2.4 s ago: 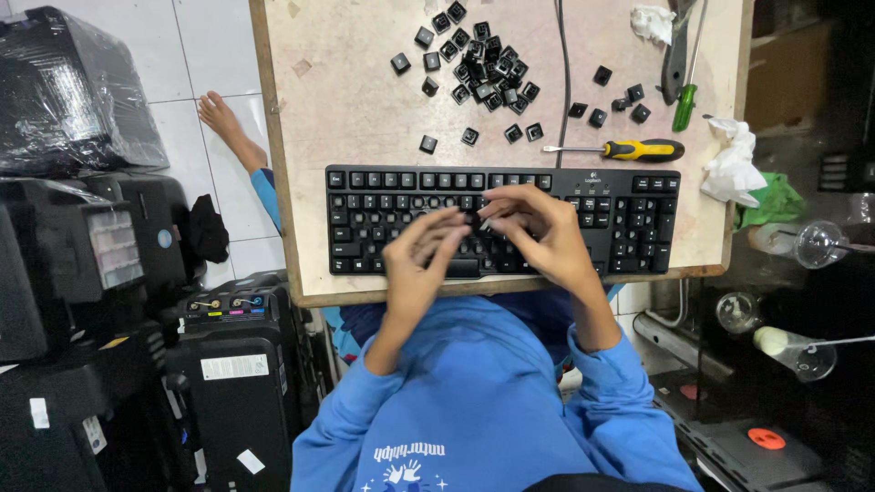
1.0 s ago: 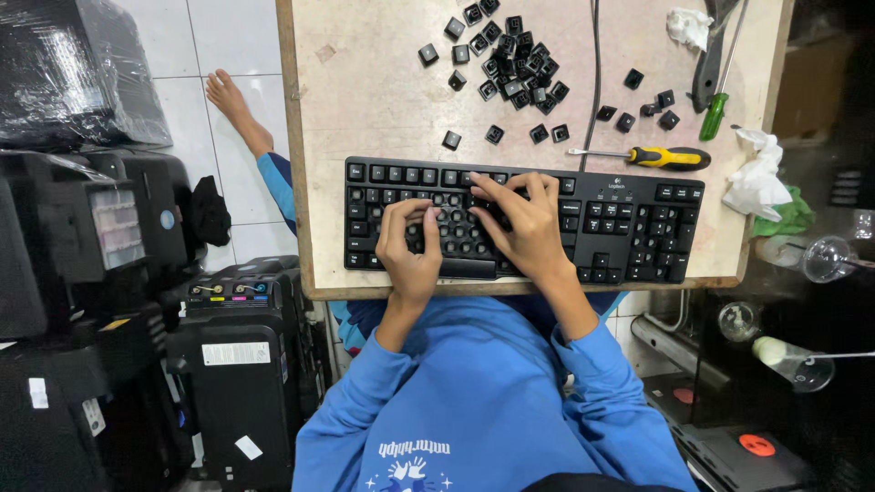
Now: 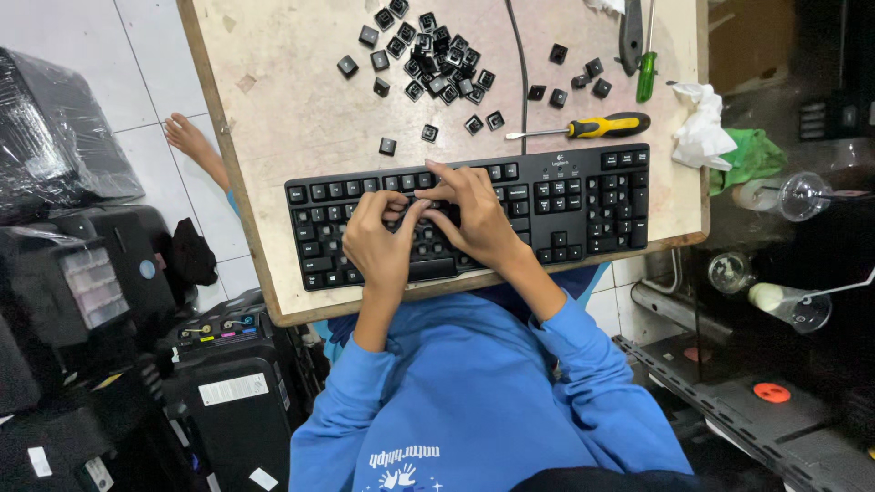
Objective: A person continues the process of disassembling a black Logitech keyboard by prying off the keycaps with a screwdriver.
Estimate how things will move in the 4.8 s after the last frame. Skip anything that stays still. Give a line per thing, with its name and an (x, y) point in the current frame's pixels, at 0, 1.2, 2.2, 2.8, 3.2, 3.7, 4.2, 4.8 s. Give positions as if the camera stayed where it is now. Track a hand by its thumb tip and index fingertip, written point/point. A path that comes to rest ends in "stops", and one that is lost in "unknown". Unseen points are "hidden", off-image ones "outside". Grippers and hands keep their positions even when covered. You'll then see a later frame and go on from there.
left hand: (422, 204)/(403, 206) (409, 210)/(411, 195) (410, 212)/(411, 197) (416, 212)/(412, 198) (416, 214)/(404, 192) (328, 215)/(335, 212) (322, 213)/(332, 212) (317, 216)/(328, 214)
right hand: (426, 205)/(427, 166) (423, 207)/(414, 183) (420, 200)/(425, 202) (419, 206)/(434, 193) (420, 204)/(423, 188) (477, 166)/(467, 177) (471, 200)/(478, 224) (462, 204)/(459, 213)

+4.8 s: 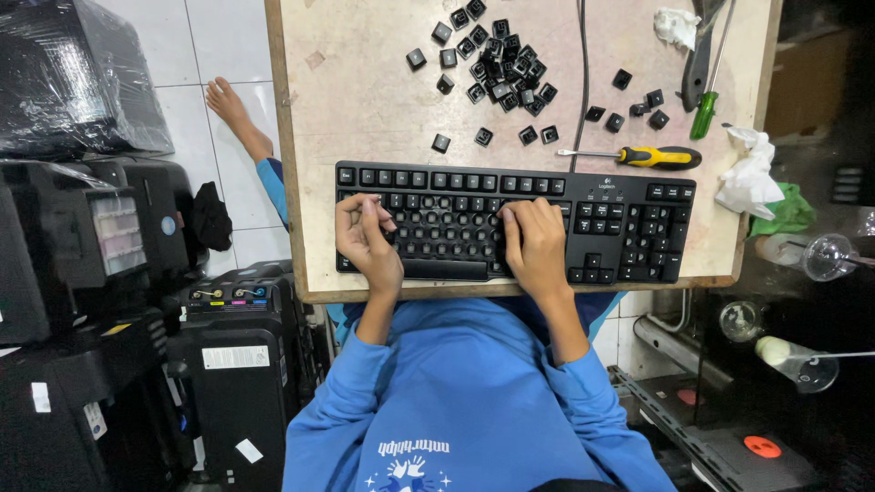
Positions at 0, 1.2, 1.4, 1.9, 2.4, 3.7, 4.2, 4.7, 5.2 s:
black keycap: (528, 135) (528, 135) (528, 135) (528, 135) (530, 133) (536, 130) (537, 131) (614, 188) (687, 229)
right hand: (507, 210)/(501, 218) (547, 142)/(550, 128) (552, 127)/(548, 119) (584, 110)/(572, 101) (523, 140)/(525, 130) (644, 60)/(639, 46) (520, 139)/(545, 120) (602, 191)/(614, 169) (674, 240)/(690, 213)

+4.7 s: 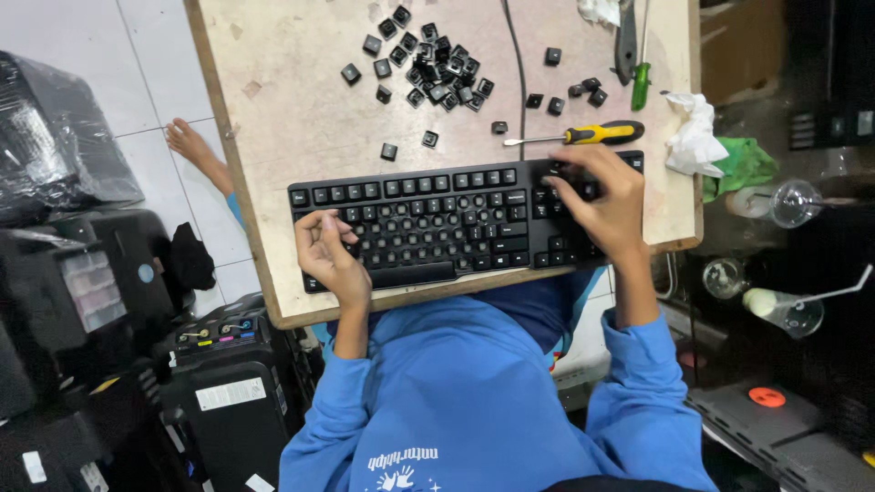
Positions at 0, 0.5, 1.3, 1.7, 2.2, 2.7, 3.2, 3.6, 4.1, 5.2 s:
black keycap: (558, 169) (638, 197) (625, 198) (624, 199) (618, 197) (620, 185) hidden hidden hidden hidden
right hand: (546, 173)/(552, 151) (628, 210)/(636, 182) (623, 208)/(624, 186) (628, 204)/(623, 197) (619, 202)/(627, 185) (610, 175)/(621, 167) (583, 103)/(583, 91) (526, 134)/(520, 125) (511, 130)/(506, 124) (456, 108)/(475, 93)

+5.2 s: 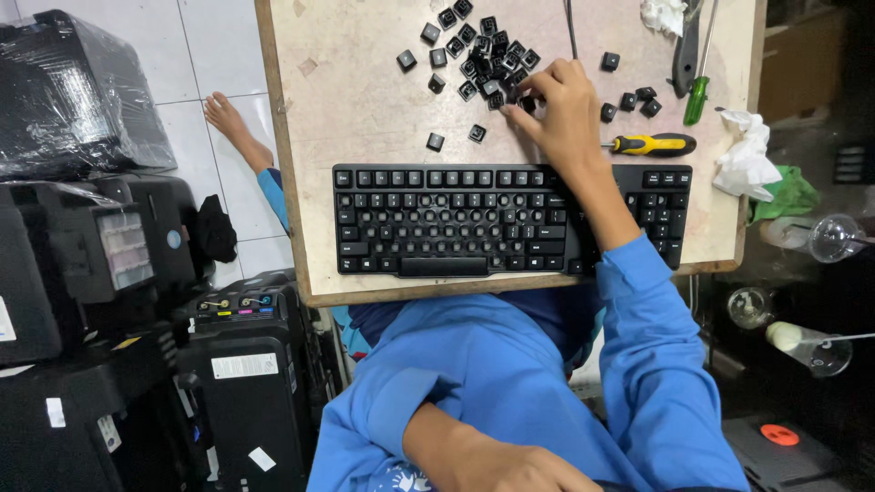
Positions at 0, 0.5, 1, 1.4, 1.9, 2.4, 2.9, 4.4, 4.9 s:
black keycap: (526, 104) (528, 102) (548, 208) (530, 219) (522, 229) (534, 237) (537, 237) (543, 218) (544, 223)
right hand: (507, 106)/(529, 93) (534, 100)/(541, 99) (554, 213)/(552, 214) (527, 233)/(536, 225) (523, 239)/(546, 218) (532, 246)/(547, 223) (533, 250)/(538, 228) (549, 218)/(545, 222) (546, 219)/(555, 210)

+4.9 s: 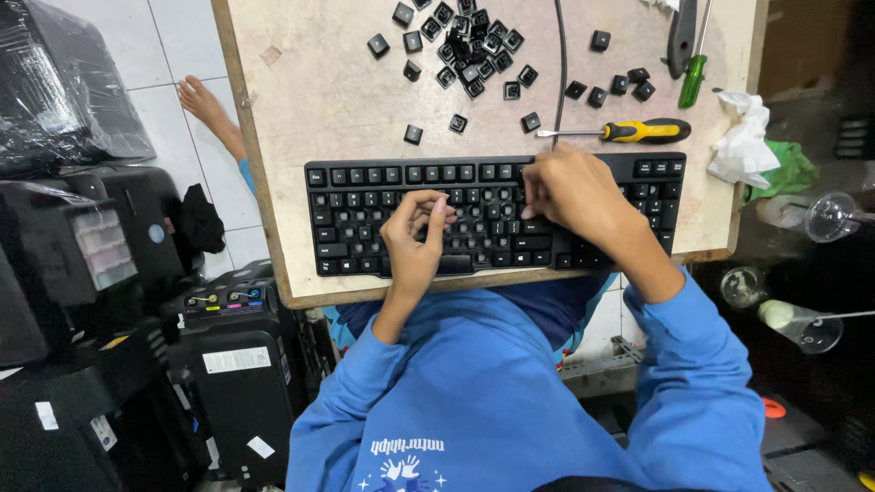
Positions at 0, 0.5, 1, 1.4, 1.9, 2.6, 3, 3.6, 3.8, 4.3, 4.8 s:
black keycap: (458, 123) (458, 123) (458, 123) (458, 123) (458, 123) (458, 123) (451, 123) (434, 120) (432, 118) (323, 214) (312, 204)
left hand: (439, 200)/(445, 199) (441, 199)/(445, 198) (441, 202)/(445, 203) (441, 204)/(447, 204) (441, 204)/(447, 204) (443, 202)/(449, 200) (442, 203)/(448, 201) (441, 205)/(446, 203) (429, 203)/(434, 195) (324, 204)/(325, 195) (263, 185)/(273, 180)
right hand: (530, 211)/(539, 201) (515, 138)/(517, 130) (485, 55)/(482, 55) (488, 49)/(489, 47) (492, 90)/(492, 78) (483, 101)/(480, 95) (443, 130)/(441, 123) (445, 119)/(441, 100) (431, 126)/(421, 113) (321, 217)/(308, 212) (315, 208)/(295, 190)

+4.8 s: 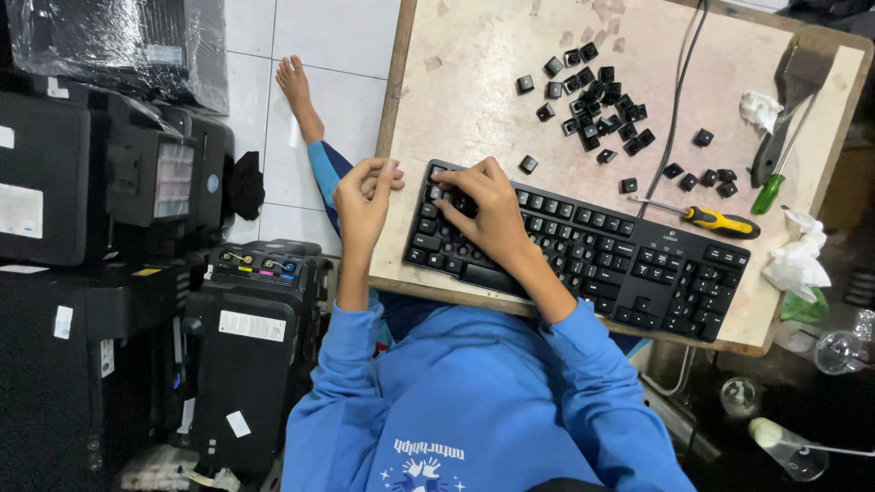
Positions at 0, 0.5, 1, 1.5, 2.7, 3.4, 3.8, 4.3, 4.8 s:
black keycap: (606, 156) (606, 156) (606, 156) (606, 156) (606, 156) (578, 146) (563, 142) stops
left hand: (391, 163)/(397, 162) (429, 186)/(425, 177) (429, 186)/(424, 176) (428, 189)/(425, 176) (429, 192)/(425, 178) (425, 183)/(423, 177) stops
right hand: (438, 196)/(434, 174) (434, 197)/(436, 195) (437, 197)/(440, 198) (435, 198)/(434, 185) (440, 206)/(444, 206) (553, 143)/(555, 138) (557, 146)/(559, 138) (586, 128)/(584, 127) (565, 163)/(563, 155)

